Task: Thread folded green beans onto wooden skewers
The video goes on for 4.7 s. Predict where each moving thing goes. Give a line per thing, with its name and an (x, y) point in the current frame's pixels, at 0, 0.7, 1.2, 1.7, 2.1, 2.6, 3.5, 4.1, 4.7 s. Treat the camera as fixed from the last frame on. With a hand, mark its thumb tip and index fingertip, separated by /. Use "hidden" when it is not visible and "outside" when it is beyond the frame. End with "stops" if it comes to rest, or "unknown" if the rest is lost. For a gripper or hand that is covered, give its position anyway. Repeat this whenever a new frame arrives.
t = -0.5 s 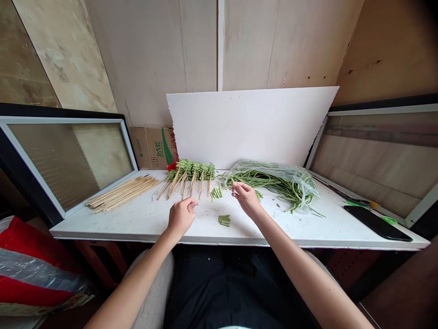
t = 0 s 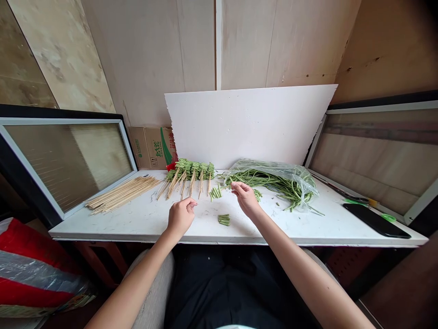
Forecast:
short green bean piece: (231, 186) (230, 185) (221, 191) (214, 186) (213, 186) (214, 187) (217, 195) stops
short green bean piece: (224, 216) (224, 216) (224, 216) (224, 216) (223, 215) (226, 194) stops
left hand: (190, 206)/(196, 207) (190, 204)/(195, 206) (188, 207)/(196, 206) (185, 200)/(191, 201) (185, 199)/(190, 202) (185, 201)/(190, 203) (193, 210)/(197, 211) (192, 211)/(196, 211) (189, 214)/(195, 213)
right hand: (232, 183)/(232, 186) (231, 183)/(231, 189) (223, 190)/(222, 196) (226, 192)/(223, 198) (224, 215)/(223, 215) (227, 195)/(226, 196) (229, 192)/(229, 196) stops

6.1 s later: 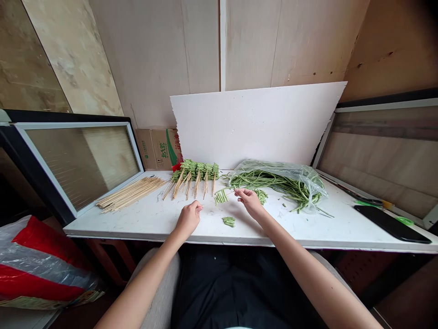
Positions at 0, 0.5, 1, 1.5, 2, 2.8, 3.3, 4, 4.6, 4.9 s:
wooden skewer with green bean pieces: (218, 198) (217, 192) (218, 188) (214, 186) (214, 186) (217, 186) (219, 187) stops
short green bean piece: (235, 190) (236, 182) (231, 182) (223, 180) (223, 180) hidden hidden hidden hidden hidden
short green bean piece: hidden (229, 218) (229, 218) (229, 218) (228, 218) (238, 180) (241, 179) (240, 180) stops
left hand: (197, 209)/(202, 211) (194, 203)/(199, 206) (194, 200)/(199, 202) (190, 197)/(194, 199) (191, 196)/(194, 199) (193, 196)/(196, 201) (194, 198)/(197, 203) (194, 199)/(198, 203) (192, 202)/(197, 204) (190, 201)/(196, 202)
right hand: (236, 189)/(234, 193) (237, 181)/(236, 186) (232, 183)/(232, 188) (230, 203)/(230, 204) (230, 220)/(230, 218) (244, 180)/(238, 180) (244, 181)/(238, 182) (242, 182)/(237, 182) (241, 184)/(238, 186) (241, 182)/(238, 186)

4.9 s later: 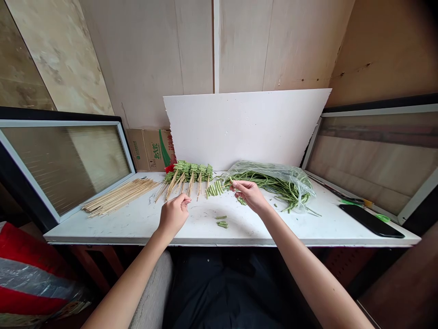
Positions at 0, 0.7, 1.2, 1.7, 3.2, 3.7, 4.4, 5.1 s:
short green bean piece: (231, 183) (227, 187) (220, 187) (220, 188) hidden hidden hidden hidden
left hand: (184, 202)/(189, 204) (181, 205)/(189, 204) (181, 207)/(189, 205) (185, 208)/(192, 208) (187, 208)/(194, 209) (198, 206)/(200, 215) (199, 206)/(201, 216) (201, 208)/(201, 218)

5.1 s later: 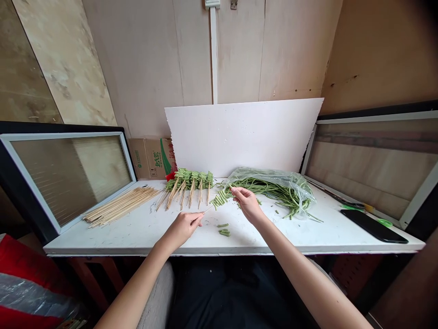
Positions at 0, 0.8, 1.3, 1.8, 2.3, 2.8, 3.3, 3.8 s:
right hand: (232, 189)/(231, 192) (228, 192)/(224, 191) (226, 194)/(224, 196) (224, 195)/(222, 197) (227, 193)/(223, 196) (226, 201)/(223, 193) (223, 200)/(222, 194) (222, 199)/(222, 197)

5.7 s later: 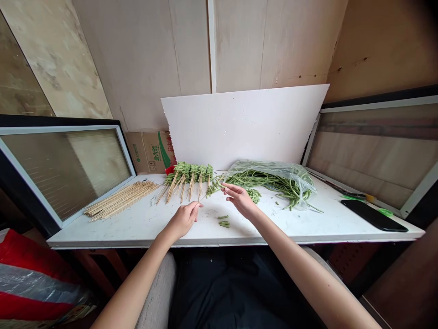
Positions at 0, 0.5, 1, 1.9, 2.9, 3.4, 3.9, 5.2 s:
wooden skewer with green bean pieces: (212, 190) (212, 190) (213, 194) (215, 199) (210, 194) (213, 196) stops
short green bean piece: (223, 217) (223, 217) (223, 217) (223, 217) (226, 202) (230, 189) (229, 189) (229, 184)
right hand: (225, 190)/(222, 184) (231, 188)/(230, 185) (244, 188)/(245, 187) (223, 193)/(223, 198) (224, 204)/(225, 204) (232, 186)/(227, 188) (232, 187)/(228, 189) (231, 183)/(229, 185)

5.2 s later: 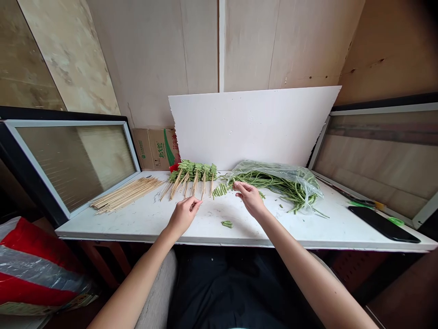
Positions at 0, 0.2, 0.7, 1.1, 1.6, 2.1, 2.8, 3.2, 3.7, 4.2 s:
wooden skewer with green bean pieces: (218, 192) (218, 192) (220, 192) (211, 184) (214, 189) (215, 190) (218, 192) stops
short green bean piece: (233, 185) (233, 185) (229, 186) (219, 179) (222, 184) hidden hidden hidden hidden hidden
short green bean piece: (228, 222) (228, 222) (228, 222) (228, 222) (226, 221) (232, 189) stops
right hand: (236, 183)/(233, 185) (235, 184)/(232, 185) (231, 186)/(228, 188) (226, 208)/(226, 208) (226, 224)/(225, 221) (234, 189)/(231, 189) (236, 186)/(234, 183) stops

